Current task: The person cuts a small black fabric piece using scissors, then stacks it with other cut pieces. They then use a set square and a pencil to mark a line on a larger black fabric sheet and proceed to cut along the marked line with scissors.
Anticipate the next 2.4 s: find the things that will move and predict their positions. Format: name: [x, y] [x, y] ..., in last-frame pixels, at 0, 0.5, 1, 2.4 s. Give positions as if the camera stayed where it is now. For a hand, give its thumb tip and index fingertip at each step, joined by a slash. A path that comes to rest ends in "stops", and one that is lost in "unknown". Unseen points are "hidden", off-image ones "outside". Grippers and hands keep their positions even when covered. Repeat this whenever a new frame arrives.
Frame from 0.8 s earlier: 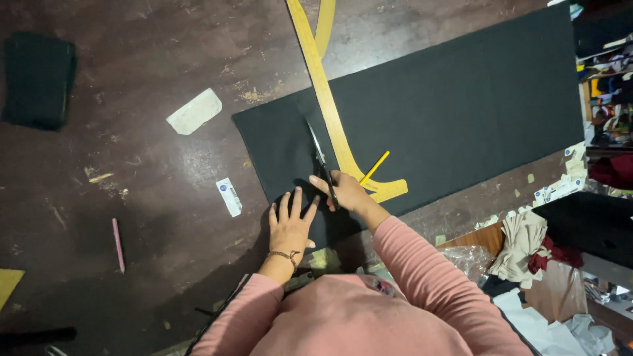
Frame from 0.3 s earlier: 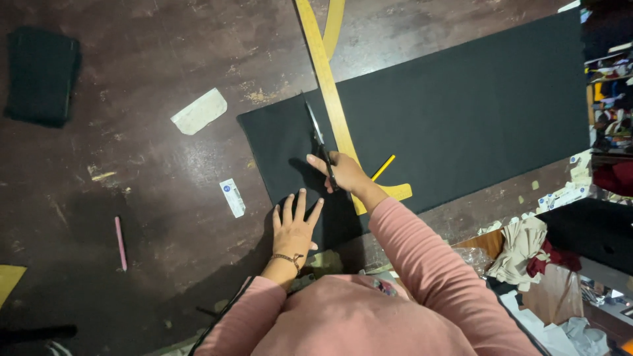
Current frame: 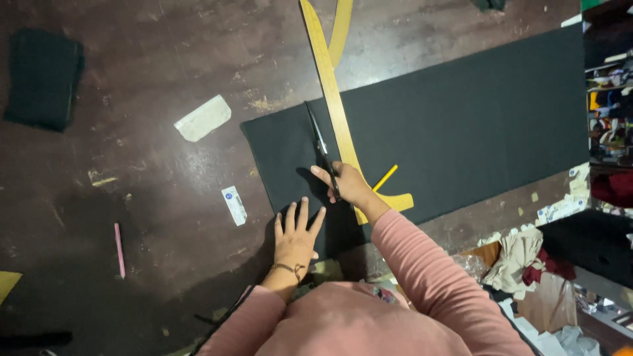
black-handled scissors: [325, 155] [365, 144] [425, 147] [425, 147]
white paper pattern piece: [204, 119] [201, 111] [121, 46] hidden
black fabric strip: [290, 168] [297, 179] [297, 179] [299, 183]
left hand: [316, 257]/[323, 211] [240, 140]/[231, 124] [265, 187]/[259, 179] [321, 252]/[318, 252]
right hand: [312, 169]/[326, 182] [348, 163]/[362, 168] [378, 195]/[392, 182] [326, 262]/[324, 256]

